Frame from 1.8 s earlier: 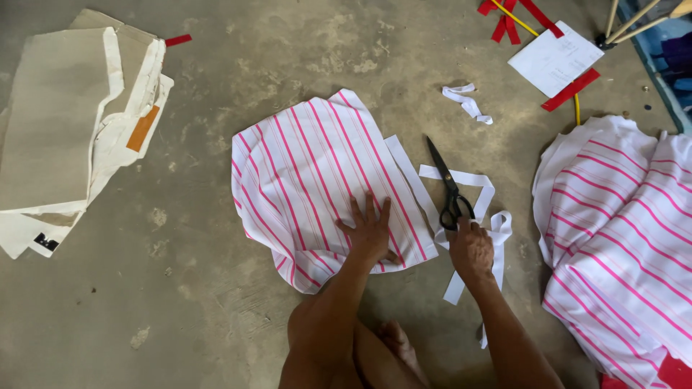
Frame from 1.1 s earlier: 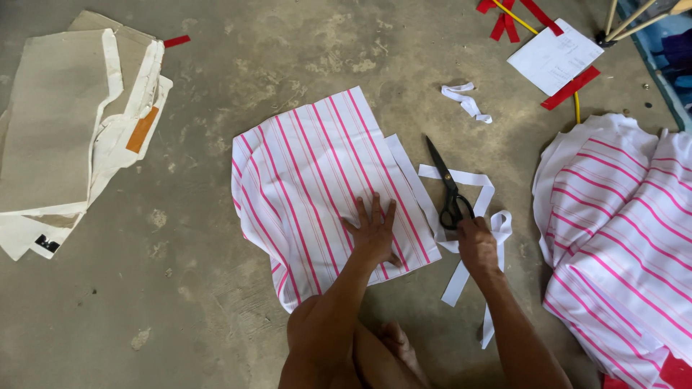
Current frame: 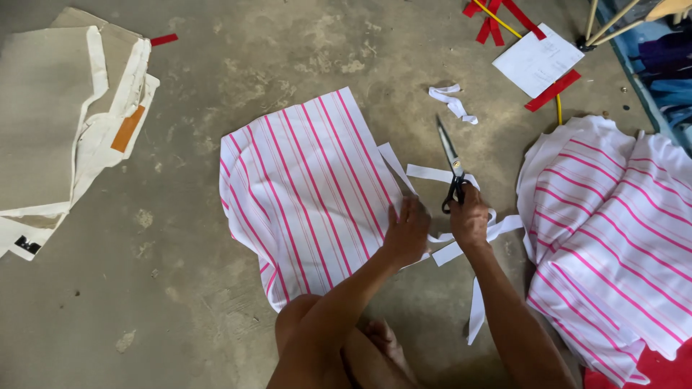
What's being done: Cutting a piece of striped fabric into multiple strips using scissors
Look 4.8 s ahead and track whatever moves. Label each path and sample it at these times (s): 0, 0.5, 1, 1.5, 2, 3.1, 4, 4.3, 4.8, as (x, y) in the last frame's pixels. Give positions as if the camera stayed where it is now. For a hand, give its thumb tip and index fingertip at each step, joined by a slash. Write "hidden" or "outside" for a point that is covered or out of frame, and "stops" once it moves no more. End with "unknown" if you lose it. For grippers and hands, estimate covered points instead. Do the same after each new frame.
black scissors: (454, 168) (477, 196) (442, 321) (433, 307) (430, 301) (421, 286) (415, 268) (413, 267) (410, 255)
long white fabric strip: (409, 188) (493, 232) (496, 245) stops
left hand: (430, 247)/(427, 213) (454, 236)/(459, 209) (391, 263)/(371, 206) (395, 265)/(373, 206) (396, 268)/(372, 206) stops
right hand: (452, 202)/(463, 190) (455, 222)/(467, 223) (449, 351)/(448, 350) (432, 326)/(440, 339) (422, 317)/(435, 333) (417, 307)/(431, 322) (409, 287)/(421, 303) (409, 288)/(420, 302) (404, 276)/(416, 286)

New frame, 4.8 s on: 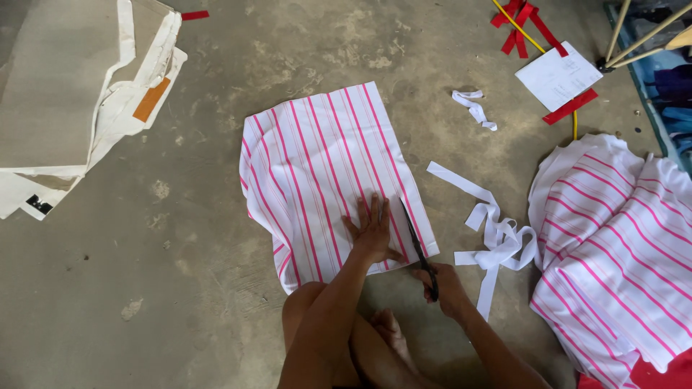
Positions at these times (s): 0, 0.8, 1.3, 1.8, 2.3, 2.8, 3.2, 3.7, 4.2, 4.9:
black scissors: (419, 251) (413, 230) (409, 220) (404, 208) (398, 195) (399, 192) (402, 200) (432, 219) (442, 235) (432, 277)
pink-striped white fabric piece: (333, 186) (330, 186) (329, 185) (328, 185) (327, 184) (328, 193) (332, 196) (333, 205) (337, 210) (339, 216)
left hand: (404, 264)/(385, 201) (403, 264)/(387, 200) (404, 263)/(386, 200) (403, 263)/(386, 201) (405, 263)/(387, 202) (408, 278)/(393, 220) (371, 215)/(351, 170) (376, 212)/(359, 165) (389, 243)/(367, 190) (395, 241)/(372, 182)
right hand: (411, 271)/(422, 282) (405, 250)/(411, 259) (403, 239)/(409, 248) (399, 227)/(407, 236) (393, 213)/(400, 222) (394, 210)/(400, 220) (398, 220)/(401, 229) (434, 246)/(439, 234) (452, 261)/(455, 263) (429, 297)/(435, 312)

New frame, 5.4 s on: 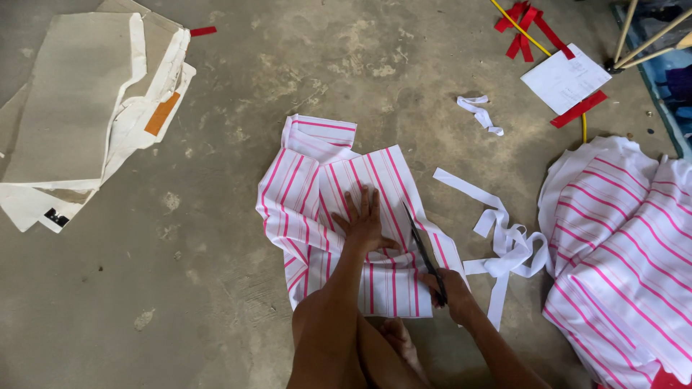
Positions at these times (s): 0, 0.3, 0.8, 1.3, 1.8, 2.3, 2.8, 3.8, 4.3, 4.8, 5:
black scissors: (424, 255) (424, 256) (419, 244) (415, 233) (411, 218) (405, 205) (402, 195) (403, 189) (399, 187) stops
left hand: (402, 249)/(373, 191) (401, 249)/(372, 191) (396, 249)/(373, 192) (395, 249)/(374, 192) (395, 249)/(375, 192) (394, 249)/(375, 192) (394, 249)/(376, 192) (373, 189)/(362, 163) (374, 179)/(356, 150) (381, 181)/(370, 154) (382, 178)/(370, 155)
right hand: (419, 276)/(426, 288) (416, 276)/(426, 288) (411, 262)/(421, 273) (408, 254)/(418, 262) (406, 238)/(415, 246) (400, 224)/(407, 231) (395, 212)/(405, 220) (394, 204)/(403, 212) (394, 204)/(402, 212) (392, 198)/(402, 208) (391, 198)/(401, 207)

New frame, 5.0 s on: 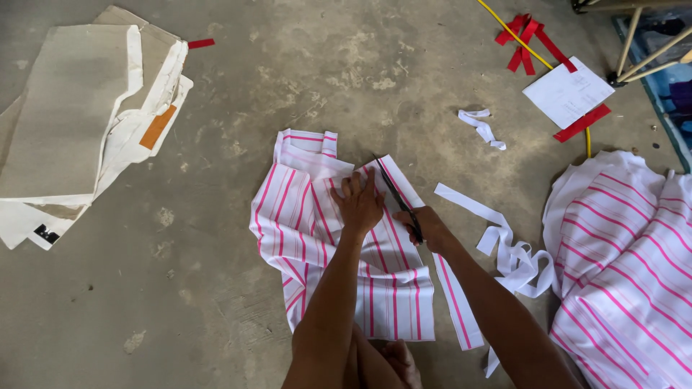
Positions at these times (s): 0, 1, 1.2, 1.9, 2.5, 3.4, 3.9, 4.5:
black scissors: (401, 202) (474, 225) (490, 231) (475, 233) (513, 258) (460, 261) (462, 259) (456, 255)
pink-striped white fabric piece: (338, 240) (341, 242) (341, 242) (341, 242) (341, 242) (340, 224) (342, 219) (345, 197)
narrow pink-striped fabric strip: hidden (437, 247) (434, 208) (431, 128) (428, 132) stops
long white fabric strip: (501, 220) (501, 220) (501, 220) (501, 220) (505, 235) stops
left hand: (384, 195)/(371, 171) (424, 229)/(424, 219) (424, 190)/(418, 186) (428, 130)/(418, 119) (487, 231)/(488, 232) (386, 176)/(374, 142) (358, 136)/(360, 132) (421, 247)/(395, 202)
right hand: (393, 217)/(404, 225) (459, 243)/(466, 251) (464, 247)/(475, 255) (453, 251)/(471, 257) (477, 264)/(483, 272) (444, 278)/(465, 279) (450, 277)/(469, 278) (445, 284)/(461, 286)

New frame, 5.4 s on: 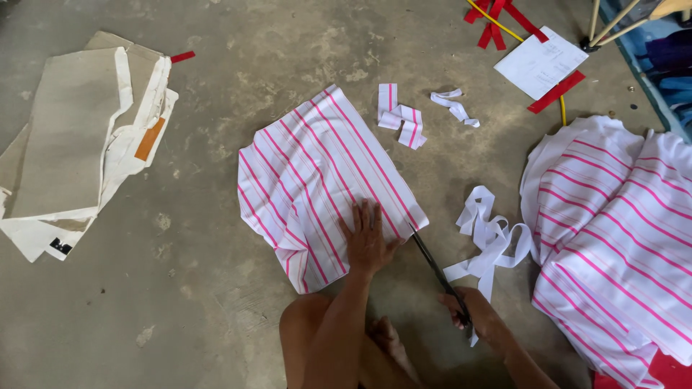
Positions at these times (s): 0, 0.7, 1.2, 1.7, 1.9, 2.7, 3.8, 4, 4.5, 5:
black scissors: (441, 278) (438, 271) (437, 270) (436, 270) (435, 268) (422, 249) (409, 224) (408, 222) (401, 210) (396, 201)
right hand: (438, 296)/(449, 307) (435, 293)/(447, 302) (435, 290)/(446, 300) (434, 293)/(444, 301) (431, 287)/(443, 299) (419, 271)/(431, 281) (407, 246)/(418, 254) (406, 243)/(415, 252) (400, 231)/(408, 238) (395, 222)/(403, 228)

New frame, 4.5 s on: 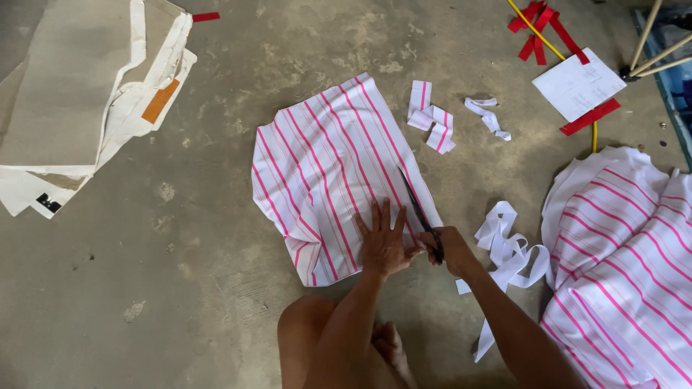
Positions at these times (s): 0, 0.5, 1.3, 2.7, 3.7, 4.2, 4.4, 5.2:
black scissors: (421, 215) (416, 205) (406, 183) (412, 205) (408, 198) (408, 194) (406, 188) (400, 176)
pink-striped white fabric piece: (344, 183) (342, 183) (339, 183) (341, 196) stops
left hand: (419, 252)/(403, 208) (420, 252)/(403, 209) (419, 253)/(404, 210) (421, 288)/(426, 253) (425, 272)/(413, 251) (383, 177)/(370, 150) stops
right hand: (416, 236)/(423, 244) (412, 226)/(418, 233) (403, 204)/(410, 213) (404, 222)/(412, 231) (403, 218)/(411, 226) (402, 211)/(408, 222) (400, 206)/(406, 217) (394, 193)/(401, 203)

